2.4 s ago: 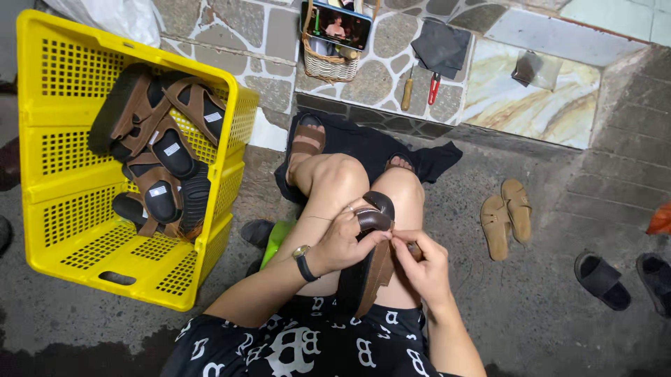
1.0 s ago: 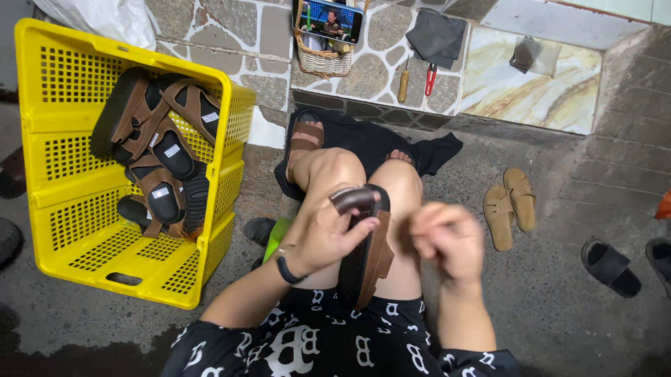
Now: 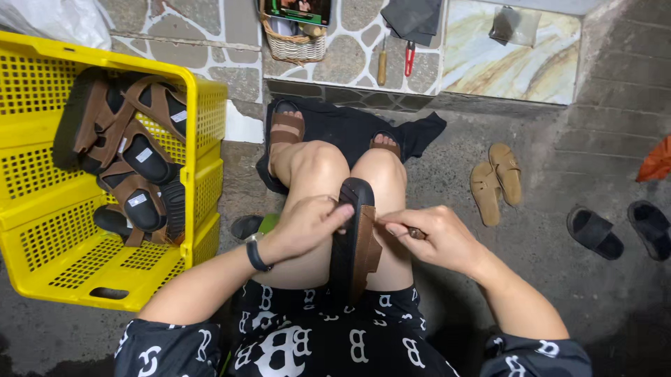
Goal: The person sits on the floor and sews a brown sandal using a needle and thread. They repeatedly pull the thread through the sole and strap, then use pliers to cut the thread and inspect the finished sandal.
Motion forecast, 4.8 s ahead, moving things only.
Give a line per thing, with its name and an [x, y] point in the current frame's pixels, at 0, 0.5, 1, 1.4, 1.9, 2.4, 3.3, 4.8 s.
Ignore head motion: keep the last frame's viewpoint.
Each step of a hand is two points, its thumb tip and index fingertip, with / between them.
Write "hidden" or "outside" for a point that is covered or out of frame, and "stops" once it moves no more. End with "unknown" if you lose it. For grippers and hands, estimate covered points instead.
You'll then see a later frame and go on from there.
wooden-handled stitching awl: [413, 232] [403, 203] [421, 191] [396, 206] [386, 208] [388, 197] [389, 199] [415, 207]
thin brown sewing thread: hidden [370, 220] [349, 205] [363, 206] [353, 201] [342, 196] [315, 197] [327, 199]
left hand: [350, 210]/[342, 232] [306, 168]/[338, 181] [357, 219]/[346, 198] [367, 209]/[361, 189] [359, 201]/[359, 185] [352, 222]/[342, 201] [224, 149]/[209, 147] [272, 160]/[266, 176]
right hand: [389, 223]/[379, 222] [373, 199]/[366, 202] [405, 186]/[403, 163] [383, 212]/[371, 189] [370, 197]/[362, 192] [368, 189]/[359, 184] [366, 193]/[357, 186] [403, 206]/[399, 191]

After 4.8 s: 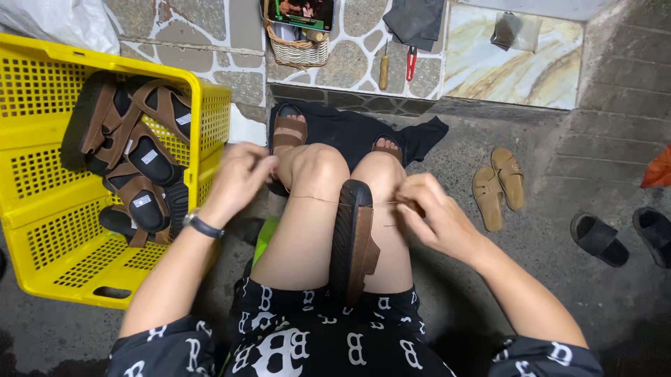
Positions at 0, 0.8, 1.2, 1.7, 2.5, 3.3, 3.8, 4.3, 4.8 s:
wooden-handled stitching awl: [412, 208] hidden hidden [381, 211] [374, 212] [377, 211] [374, 212] [377, 214] [404, 220]
thin brown sewing thread: [325, 200] hidden hidden [348, 214] [381, 188] [352, 209] [384, 190] stops
left hand: [272, 161]/[266, 177] [356, 230]/[356, 196] [358, 230]/[354, 193] [349, 223]/[339, 212] [356, 229]/[356, 193] [341, 211]/[344, 200] [338, 214]/[334, 203] [347, 226]/[340, 211] [361, 221]/[357, 197]
right hand: [401, 208]/[396, 193] [389, 228]/[371, 212] [374, 224]/[364, 209] [374, 226]/[374, 214] [373, 224]/[369, 215] [374, 223]/[370, 211] [369, 226]/[369, 214] [374, 226]/[369, 214] [430, 238]/[404, 215]

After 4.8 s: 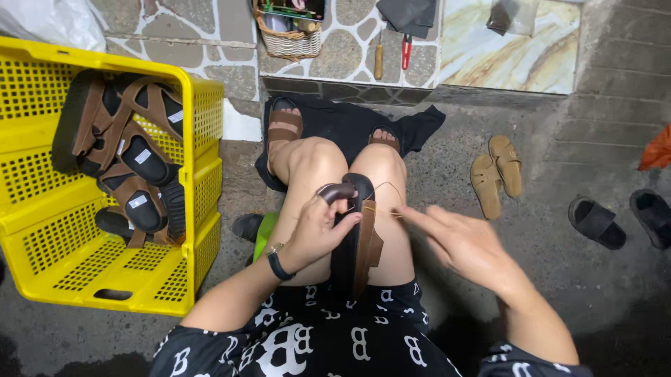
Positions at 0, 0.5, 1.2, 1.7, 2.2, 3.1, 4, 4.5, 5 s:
wooden-handled stitching awl: [404, 215] hidden hidden hidden hidden [388, 260] [397, 232] hidden hidden
thin brown sewing thread: [386, 188] [382, 195] hidden hidden [321, 202] [355, 217] [337, 211] stops
left hand: [360, 216]/[355, 193] [355, 215]/[355, 202] [354, 216]/[352, 206] [347, 215]/[342, 209] [279, 180]/[268, 181] [326, 208]/[338, 204] [347, 225]/[323, 213] [349, 226]/[326, 213] [349, 225]/[328, 211]
right hand: [430, 232]/[403, 210] [371, 231]/[371, 245] [376, 210]/[370, 189] [368, 257]/[370, 255] [364, 266]/[361, 267] [373, 257]/[370, 259] [382, 229]/[380, 231] [395, 226]/[393, 222] [395, 224]/[393, 221]

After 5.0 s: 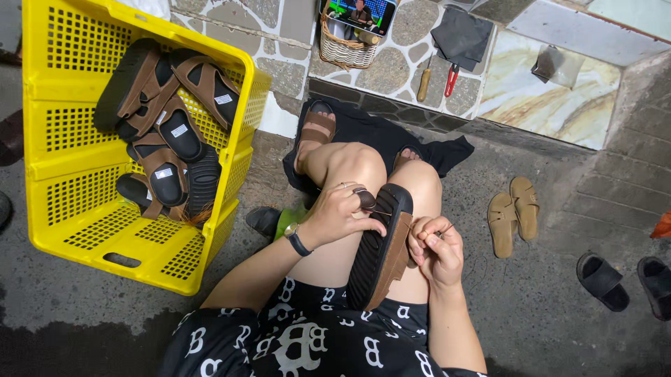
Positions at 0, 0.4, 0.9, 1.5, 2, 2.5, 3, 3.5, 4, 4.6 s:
brown sandal with black sole: [380, 248] [381, 252] [382, 267] [387, 283] [397, 290] [396, 291] [395, 292] [394, 293] [379, 267] [370, 256]
red-handled thread snips: [452, 81] [452, 81] [452, 81] [452, 81] [452, 81] [452, 81] [452, 85] [445, 103] [455, 219] [473, 239]
thin brown sewing thread: [382, 214] [377, 211] [336, 187] stops
left hand: [388, 229]/[368, 212] [324, 161]/[331, 165] [397, 236]/[399, 200] [414, 222]/[414, 209] [406, 219]/[408, 214] [409, 217]/[408, 210] [412, 220]/[415, 210] [410, 215]/[416, 204] [416, 212]/[412, 202] [406, 217]/[407, 210]
right hand: [429, 238]/[427, 234] [466, 229]/[463, 225] [483, 163]/[491, 156] [431, 119]/[431, 118] [423, 98]/[426, 81] [431, 102]/[435, 83] [447, 97]/[453, 84] [440, 114]/[452, 106] [454, 225]/[456, 221] [467, 248]/[482, 225]

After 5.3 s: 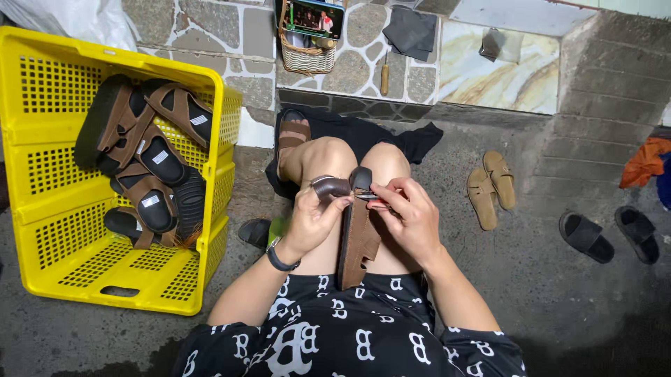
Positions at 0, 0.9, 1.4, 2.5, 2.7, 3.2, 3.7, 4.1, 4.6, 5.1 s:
brown sandal with black sole: [359, 232] [355, 231] [357, 229] [366, 226] [365, 226] [364, 226] [363, 225] [370, 227] stops
red-handled thread snips: [377, 198] [380, 196] [388, 200] [393, 205] [393, 205] [391, 208] [392, 212] [418, 207] [419, 212] [428, 211]
wooden-handled stitching awl: hidden [400, 208] [403, 212] [405, 216] [404, 218] [403, 220] [404, 223] [436, 222] [435, 225] [445, 227]
thin brown sewing thread: hidden [332, 179] hidden hidden hidden hidden hidden hidden [384, 216] [391, 214]
left hand: [351, 197]/[351, 191] [312, 171]/[309, 168] [336, 197]/[340, 201] [356, 202]/[347, 204] [323, 167]/[344, 178] [357, 198]/[352, 190] [362, 201]/[362, 193] [377, 204]/[375, 197] [375, 205]/[371, 198] [391, 209]/[388, 202]
right hand: [371, 203]/[372, 188] [373, 202]/[378, 182] [376, 203]/[381, 189] [376, 213]/[384, 195] [376, 214]/[383, 200] [376, 215]/[382, 203] [375, 220]/[382, 199] [406, 218]/[411, 194] [406, 221]/[410, 197] [416, 219]/[422, 196]

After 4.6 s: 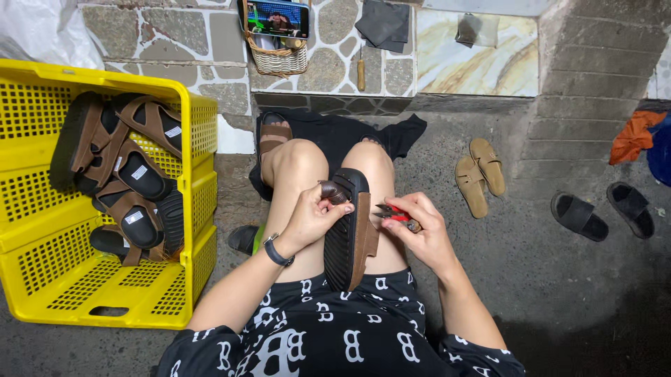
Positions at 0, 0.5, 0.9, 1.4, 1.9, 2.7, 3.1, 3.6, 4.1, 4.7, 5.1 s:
brown sandal with black sole: [348, 231] [352, 232] [354, 231] [357, 231] [355, 231] [364, 199] [362, 196] [360, 241] [382, 267] [384, 218] [335, 225]
red-handled thread snips: [394, 214] [401, 213] [402, 217] [395, 208] [390, 201] [385, 100] [387, 70] stops
wooden-handled stitching awl: [413, 225] [423, 226] [423, 229] hidden hidden hidden [399, 94] hidden hidden hidden hidden
left hand: [354, 207]/[350, 201] [370, 211]/[367, 203] [375, 215]/[371, 204] [382, 214]/[375, 204] [380, 213]/[373, 208] [376, 205]/[366, 205] [375, 204]/[366, 202] [377, 224]/[372, 218] [242, 205]/[235, 201] [304, 234]/[281, 187] [346, 249]/[327, 213]
right hand: [384, 223]/[386, 198] [394, 220]/[398, 196] [393, 222]/[399, 200] [396, 207]/[399, 196] [398, 203]/[398, 194] [384, 111]/[391, 114] [388, 93]/[393, 88] [348, 176]/[352, 175] [408, 227]/[415, 214] [396, 256]/[421, 235] [349, 291]/[348, 275]

